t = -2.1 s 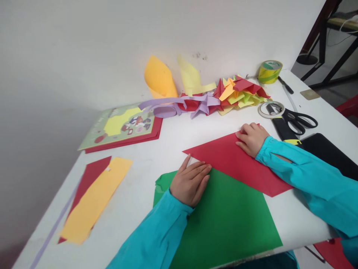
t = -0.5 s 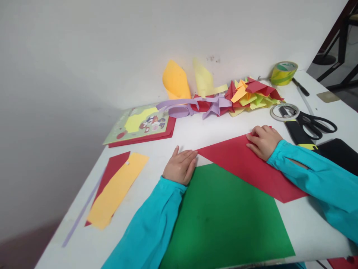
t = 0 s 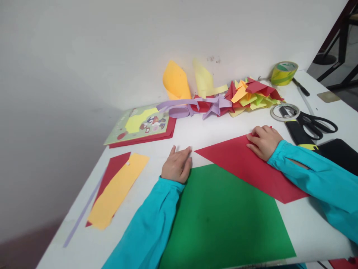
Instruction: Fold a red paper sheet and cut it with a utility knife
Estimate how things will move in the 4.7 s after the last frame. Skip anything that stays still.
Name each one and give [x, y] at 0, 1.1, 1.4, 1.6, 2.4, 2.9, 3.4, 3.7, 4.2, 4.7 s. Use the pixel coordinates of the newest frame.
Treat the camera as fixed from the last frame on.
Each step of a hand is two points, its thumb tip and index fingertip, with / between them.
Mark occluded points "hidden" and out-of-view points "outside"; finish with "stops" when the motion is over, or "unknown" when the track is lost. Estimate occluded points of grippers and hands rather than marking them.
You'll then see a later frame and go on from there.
left hand: [189, 160]/[193, 146] [194, 163]/[202, 151] [194, 165]/[204, 152] [194, 166]/[205, 154] [198, 169]/[207, 158] [195, 163]/[202, 154] [196, 161]/[197, 155] [195, 161]/[195, 152] [194, 160]/[195, 154] [196, 162]/[199, 153]

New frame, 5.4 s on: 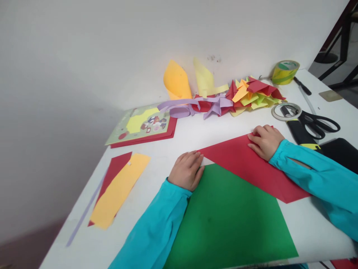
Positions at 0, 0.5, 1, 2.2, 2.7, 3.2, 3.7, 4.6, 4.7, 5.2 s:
left hand: [202, 167]/[207, 155] [199, 167]/[208, 158] [197, 163]/[201, 153] [198, 165]/[203, 156] [206, 170]/[213, 160] [209, 171]/[215, 163] [213, 175]/[220, 166] [211, 175]/[220, 165] [209, 173]/[218, 163] [215, 177]/[224, 168]

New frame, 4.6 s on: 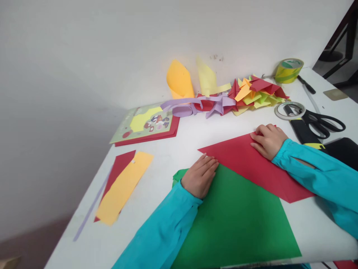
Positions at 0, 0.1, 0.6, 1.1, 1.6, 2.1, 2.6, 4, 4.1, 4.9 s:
left hand: [214, 173]/[223, 163] [212, 171]/[220, 162] [218, 176]/[227, 167] [216, 174]/[224, 165] [204, 165]/[212, 157] [195, 159]/[201, 152] [201, 160]/[205, 153] [199, 158]/[204, 150] [199, 158]/[203, 150] [221, 175]/[226, 166]

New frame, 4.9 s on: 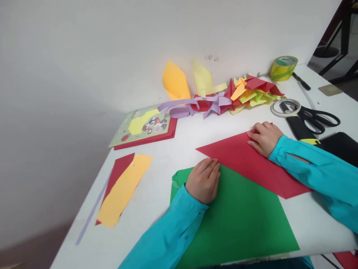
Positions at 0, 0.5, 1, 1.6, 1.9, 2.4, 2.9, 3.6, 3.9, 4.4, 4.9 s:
left hand: [219, 173]/[224, 165] [220, 175]/[224, 167] [222, 177]/[226, 168] [220, 175]/[223, 168] [223, 178]/[228, 169] [234, 185]/[241, 176] [218, 172]/[222, 165] [237, 187]/[243, 178] [248, 193]/[252, 184] [266, 201]/[269, 192] [287, 214]/[288, 204]

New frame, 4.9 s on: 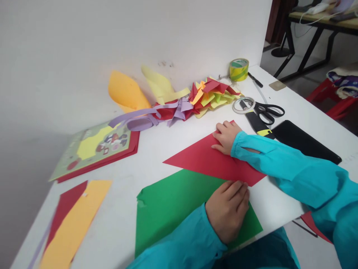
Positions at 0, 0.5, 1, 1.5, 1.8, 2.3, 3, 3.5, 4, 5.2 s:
left hand: [249, 203]/[251, 194] [248, 205]/[253, 194] [240, 203]/[246, 194] [215, 193]/[223, 184] [199, 187]/[208, 179] [173, 177]/[182, 168] [161, 172]/[168, 164] [183, 179]/[188, 169] [226, 195]/[228, 185] [242, 205]/[248, 194]

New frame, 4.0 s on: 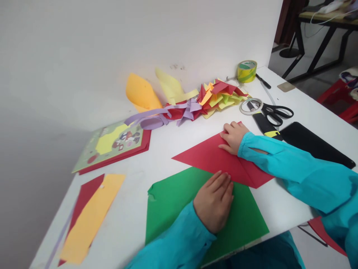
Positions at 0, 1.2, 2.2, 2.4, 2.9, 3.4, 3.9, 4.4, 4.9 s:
left hand: [232, 194]/[235, 185] [248, 205]/[254, 194] [175, 173]/[182, 162] [170, 170]/[176, 159] [186, 174]/[188, 165] [225, 190]/[227, 179] [255, 206]/[257, 196] [248, 203]/[253, 193] [220, 180]/[224, 174]

